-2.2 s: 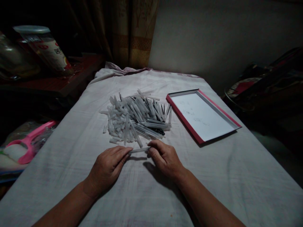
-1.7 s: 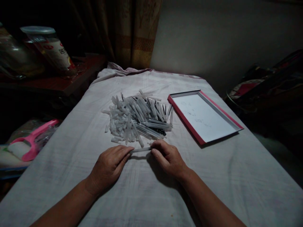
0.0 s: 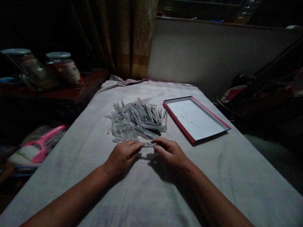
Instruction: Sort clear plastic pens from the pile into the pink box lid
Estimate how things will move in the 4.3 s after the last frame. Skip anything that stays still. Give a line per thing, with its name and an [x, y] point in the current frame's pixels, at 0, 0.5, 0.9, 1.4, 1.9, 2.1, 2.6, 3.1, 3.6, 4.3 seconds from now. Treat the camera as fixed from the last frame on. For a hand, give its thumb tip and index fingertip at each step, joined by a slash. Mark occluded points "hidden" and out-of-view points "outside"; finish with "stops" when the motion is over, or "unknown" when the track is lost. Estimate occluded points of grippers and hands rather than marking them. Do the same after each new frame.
clear plastic pen: [148, 146] [177, 129] [168, 138] [159, 140] [156, 142] [155, 141] [152, 138] [177, 108] [173, 107] [173, 108]
left hand: [140, 150]/[145, 144] [151, 143]/[150, 146] [142, 138]/[137, 138] [142, 142]/[139, 140] [146, 144]/[141, 142] [146, 144]/[142, 143] [144, 141]/[140, 137] [140, 137]/[137, 134] [140, 137]/[139, 136] [140, 137]/[139, 136]
right hand: [155, 146]/[152, 144] [182, 131]/[178, 131] [174, 137]/[171, 137] [169, 140]/[166, 141] [161, 149]/[157, 151] [159, 150]/[156, 154] [159, 147]/[153, 147] [182, 111]/[181, 112] [173, 111]/[172, 112] [164, 124]/[160, 124]

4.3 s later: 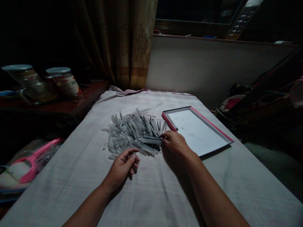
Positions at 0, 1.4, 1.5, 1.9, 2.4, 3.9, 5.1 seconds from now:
clear plastic pen: [152, 138] [137, 153] [136, 152] [136, 149] [138, 151] [137, 150] [141, 153]
black ink refill: hidden [154, 140] [155, 139] [161, 138] [157, 138] hidden hidden
left hand: [138, 155]/[138, 152] [134, 160]/[137, 152] [134, 160]/[137, 151] [133, 156]/[136, 149] [135, 157]/[138, 150] [134, 157]/[137, 151] [137, 160]/[140, 153]
right hand: [164, 137]/[160, 136] [163, 142]/[162, 142] [165, 141]/[163, 142] [168, 133]/[167, 134] [168, 127]/[165, 133] [146, 158]/[148, 163] [160, 147]/[155, 146]

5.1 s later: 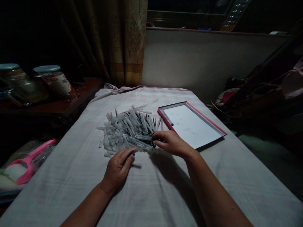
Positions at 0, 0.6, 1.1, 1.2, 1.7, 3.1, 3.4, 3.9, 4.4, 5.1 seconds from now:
clear plastic pen: [136, 149] [137, 150] [137, 150] [137, 150] [130, 148] [143, 156] stops
left hand: [132, 156]/[135, 150] [132, 157]/[137, 150] [132, 158]/[136, 150] [132, 158]/[136, 150] [128, 153]/[131, 147] [135, 162]/[140, 156] stops
right hand: [154, 143]/[150, 142] [148, 148]/[145, 147] [145, 143]/[148, 149] [146, 145]/[145, 146] [144, 156]/[141, 157] [152, 155]/[152, 155] [152, 156]/[151, 158] [153, 157]/[152, 159] [154, 157]/[152, 159] [154, 158]/[151, 156]

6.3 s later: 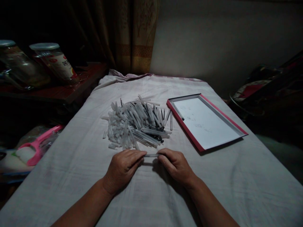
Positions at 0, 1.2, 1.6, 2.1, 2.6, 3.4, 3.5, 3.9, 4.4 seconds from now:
clear plastic pen: [151, 155] [156, 142] [151, 145] [146, 150] [145, 151] [148, 155] [149, 152] [184, 108] [179, 109]
left hand: [142, 160]/[147, 154] [117, 146]/[117, 142] [117, 145]/[116, 143] [128, 150]/[131, 149] [132, 153]/[134, 151] [138, 156]/[140, 154] [138, 154]/[140, 147] [136, 148]/[137, 147] [137, 149]/[138, 148]
right hand: [160, 156]/[158, 160] [168, 144]/[165, 142] [167, 145]/[164, 144] [164, 149]/[160, 148] [161, 152]/[158, 150] [159, 157]/[155, 161] [166, 151]/[162, 154] [189, 111]/[189, 113] [179, 111]/[178, 111]

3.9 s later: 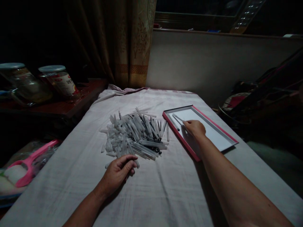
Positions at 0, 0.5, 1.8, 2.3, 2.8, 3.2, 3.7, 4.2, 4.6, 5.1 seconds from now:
clear plastic pen: hidden hidden [152, 143] [151, 144] [143, 166] [141, 160] [130, 153] [130, 153] stops
black ink refill: hidden hidden hidden hidden hidden [158, 139] [161, 142] [161, 145] [161, 147] hidden
left hand: [136, 162]/[136, 160] [136, 162]/[137, 161] [136, 162]/[137, 161] [137, 164]/[137, 162] [136, 170]/[139, 161] [133, 165]/[136, 159] [125, 159]/[128, 153] [125, 159]/[127, 154] [126, 160]/[129, 155] [127, 162]/[130, 156]
right hand: [184, 122]/[184, 124] [175, 122]/[174, 122] [164, 148]/[162, 145] [161, 147]/[160, 146] [156, 164]/[154, 166] [167, 143]/[165, 140] [172, 142]/[169, 143] [173, 144]/[171, 145] [172, 146]/[170, 146] [166, 152]/[160, 152]

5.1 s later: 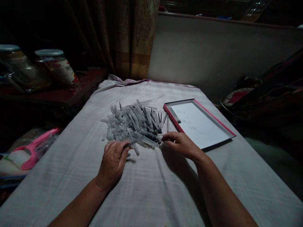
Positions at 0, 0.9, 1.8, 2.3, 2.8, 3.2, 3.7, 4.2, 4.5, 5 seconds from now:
clear plastic pen: [131, 143] [139, 148] [146, 151] stops
left hand: [127, 149]/[130, 144] [133, 153]/[135, 148] [136, 157]/[139, 150] stops
right hand: [165, 142]/[159, 141] [159, 141]/[160, 144] [160, 148]/[157, 147] [159, 149]/[156, 149] [156, 150]/[155, 149] [157, 152]/[153, 151] [158, 154]/[155, 152] [157, 155]/[155, 156] [157, 155]/[155, 154] [158, 155]/[154, 153]

